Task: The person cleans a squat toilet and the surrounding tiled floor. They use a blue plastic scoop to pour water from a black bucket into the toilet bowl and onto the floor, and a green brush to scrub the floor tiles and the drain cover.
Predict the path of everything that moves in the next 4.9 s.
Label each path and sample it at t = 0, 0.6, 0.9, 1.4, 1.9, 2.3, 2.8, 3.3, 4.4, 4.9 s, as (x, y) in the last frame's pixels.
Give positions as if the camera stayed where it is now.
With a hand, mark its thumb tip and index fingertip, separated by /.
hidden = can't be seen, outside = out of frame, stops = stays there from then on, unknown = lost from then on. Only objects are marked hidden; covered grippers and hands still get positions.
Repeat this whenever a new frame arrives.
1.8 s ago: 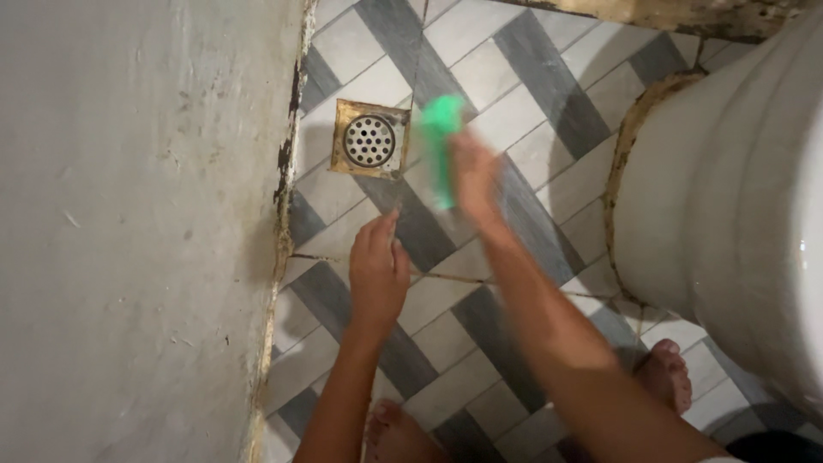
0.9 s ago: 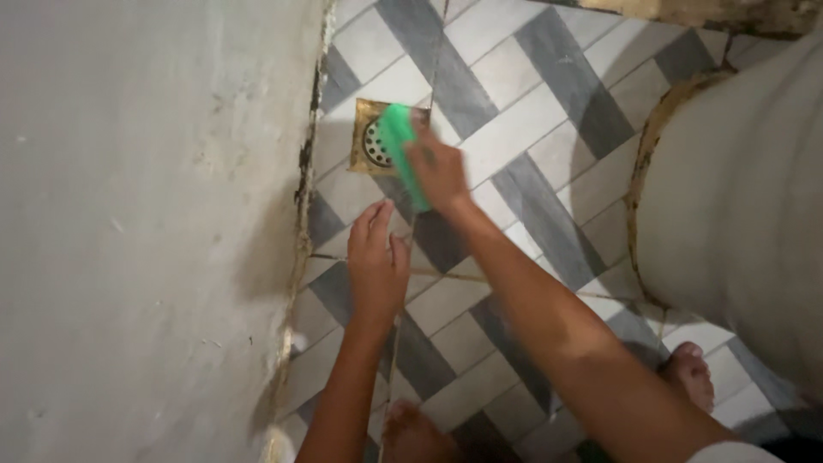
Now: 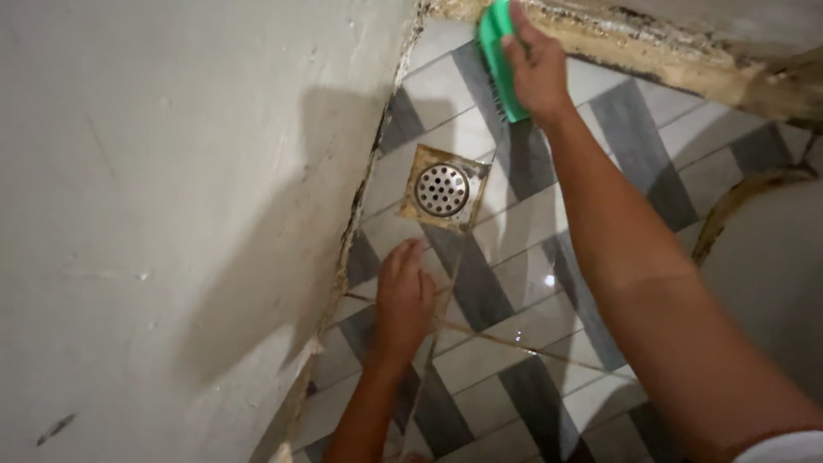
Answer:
green scrub brush: (502, 60) (440, 182) (704, 175) (569, 86) (477, 160) (497, 196) (483, 282) (436, 302) (402, 235) (465, 232)
left hand: (422, 272)/(419, 242) (420, 285)/(420, 253) (435, 281)/(435, 249) (416, 288)/(415, 257) (418, 302)/(419, 270) (420, 314)/(420, 284) (410, 325)/(409, 297) (389, 331)/(383, 304) (356, 350)/(347, 324) (370, 362)/(363, 334)
right hand: (502, 36)/outside (440, 174)/(431, 145) (741, 170)/(778, 151) (579, 74)/(580, 57) (483, 146)/(476, 122) (504, 199)/(511, 168) (484, 284)/(497, 254) (434, 319)/(425, 286) (403, 253)/(399, 216) (464, 239)/(465, 206)

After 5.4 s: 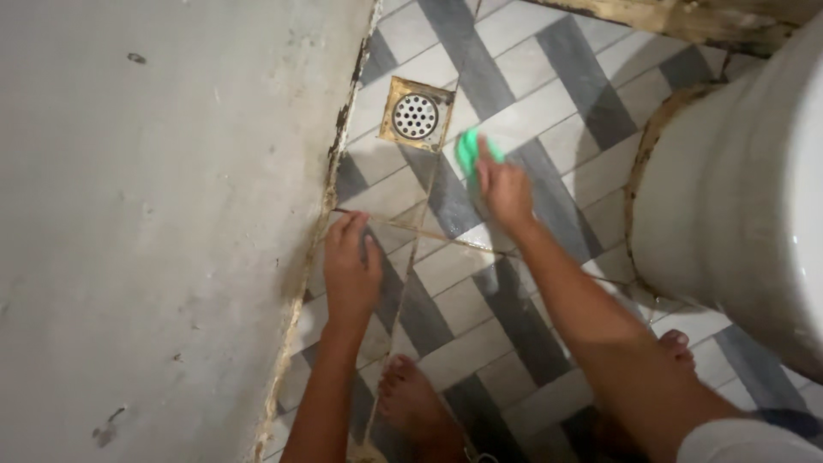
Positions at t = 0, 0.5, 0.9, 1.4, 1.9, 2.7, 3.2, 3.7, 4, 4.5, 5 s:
green scrub brush: (477, 161) (511, 224) (506, 162) hidden hidden outside outside outside outside stops
left hand: (368, 240)/(364, 216) (395, 232)/(400, 201) (465, 217)/(454, 196) outside unknown
right hand: (479, 166)/(482, 135) (506, 232)/(518, 202) (512, 198)/(520, 147) unknown

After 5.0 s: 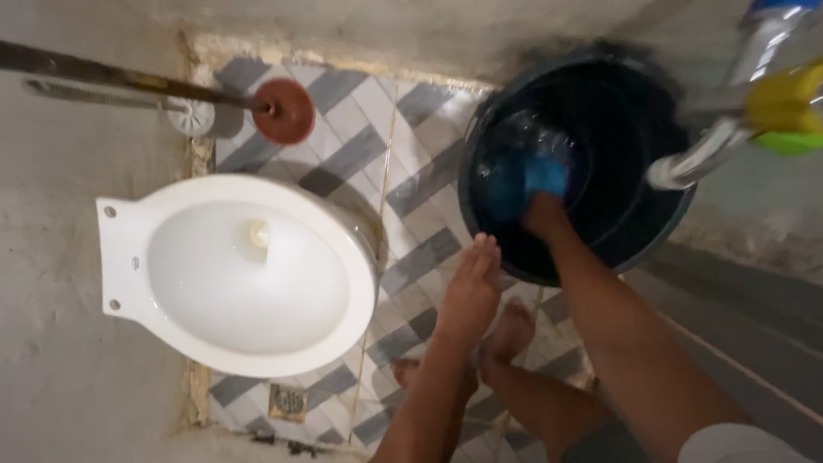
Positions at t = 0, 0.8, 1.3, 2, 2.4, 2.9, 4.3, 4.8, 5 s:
blue plastic scoop: (527, 177) (612, 256) (730, 344) (666, 338) (367, 282) outside hidden outside (567, 214)
yellow and chrome faucet knob: (797, 99) outside outside outside stops
left hand: (487, 282)/(493, 251) (769, 65)/(743, 85) (807, 66)/(713, 107) (458, 217)/(493, 233) (283, 190)/(307, 198) outside outside outside (229, 252)/(241, 217)
right hand: (527, 211)/(531, 204) (637, 317)/(638, 326) (728, 430)/(714, 413) (731, 453)/outside (397, 432)/(408, 430) outside unknown

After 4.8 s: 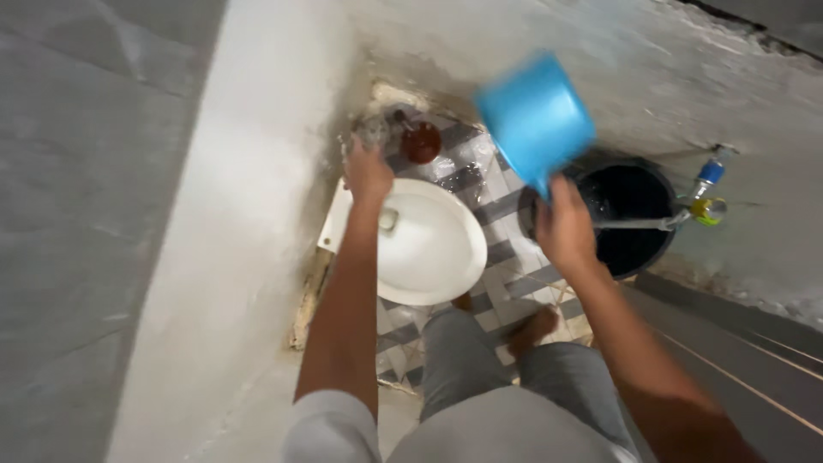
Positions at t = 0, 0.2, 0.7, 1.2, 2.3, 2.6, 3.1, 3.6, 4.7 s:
blue plastic scoop: (535, 118) (612, 230) (598, 225) (567, 215) (730, 272) (740, 268) (735, 275) (701, 292) (605, 231)
left hand: (379, 155)/(374, 141) (445, 218)/(449, 202) (527, 248)/(530, 238) (526, 244)/(529, 236) (664, 209)/(660, 194) (673, 201)/(675, 183) (620, 223)/(623, 212) (600, 229)/(604, 216) (503, 246)/(507, 240)
right hand: (545, 207)/(550, 174) (597, 273)/(609, 261) (594, 253)/(603, 245) (566, 235)/(569, 233) (723, 324)/(713, 318) (742, 332)/(731, 327) (733, 323)/(721, 315) (697, 364)/(691, 347) (594, 260)/(602, 254)

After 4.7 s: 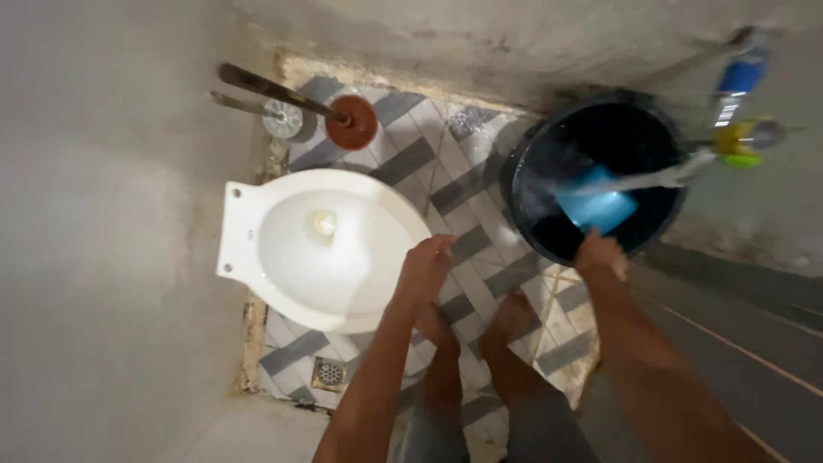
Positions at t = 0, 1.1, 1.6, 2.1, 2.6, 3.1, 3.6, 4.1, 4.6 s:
blue plastic scoop: (595, 202) (594, 204) (638, 329) (643, 331) (584, 261) (622, 196) (578, 182) (561, 180) (679, 285)
left hand: (445, 249)/(452, 238) (445, 318)/(451, 307) (399, 416)/(405, 401) (324, 453)/(333, 436) (327, 462)/(333, 441) (434, 353)/(437, 342) (459, 288)/(460, 274) (482, 314)/(485, 294) (512, 427)/(524, 391)
right hand: (586, 242)/(596, 232) (617, 265)/(622, 266) (671, 390)/(674, 388) (632, 381)/(645, 373) (576, 354)/(592, 315) (618, 247)/(627, 228) (554, 210)/(561, 204) (589, 221)/(589, 229) (684, 354)/(676, 361)

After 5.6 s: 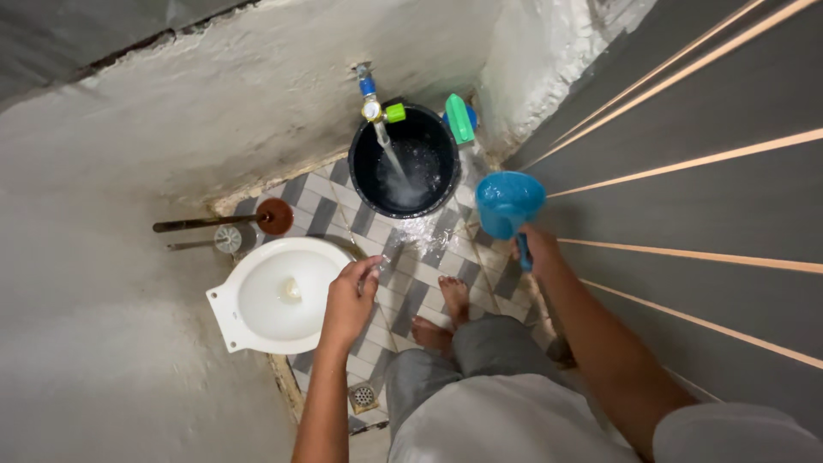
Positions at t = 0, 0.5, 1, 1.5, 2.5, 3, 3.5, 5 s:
blue plastic scoop: (509, 205) (526, 244) (517, 221) (427, 171) (399, 165) (386, 194) (254, 236) (137, 297)
left hand: (374, 273)/(377, 257) (377, 275)/(379, 259) (361, 295)/(361, 280) (315, 337)/(317, 324) (356, 276)/(354, 267) (335, 287)/(330, 277) (329, 361)/(324, 351) (306, 409)/(300, 401)
right hand: (521, 228)/(517, 235) (529, 251)/(527, 257) (506, 220)/(504, 223) (443, 198)/(449, 200) (408, 181)/(409, 180) (419, 201)/(426, 199) (265, 231)/(271, 234) (218, 307)/(193, 294)

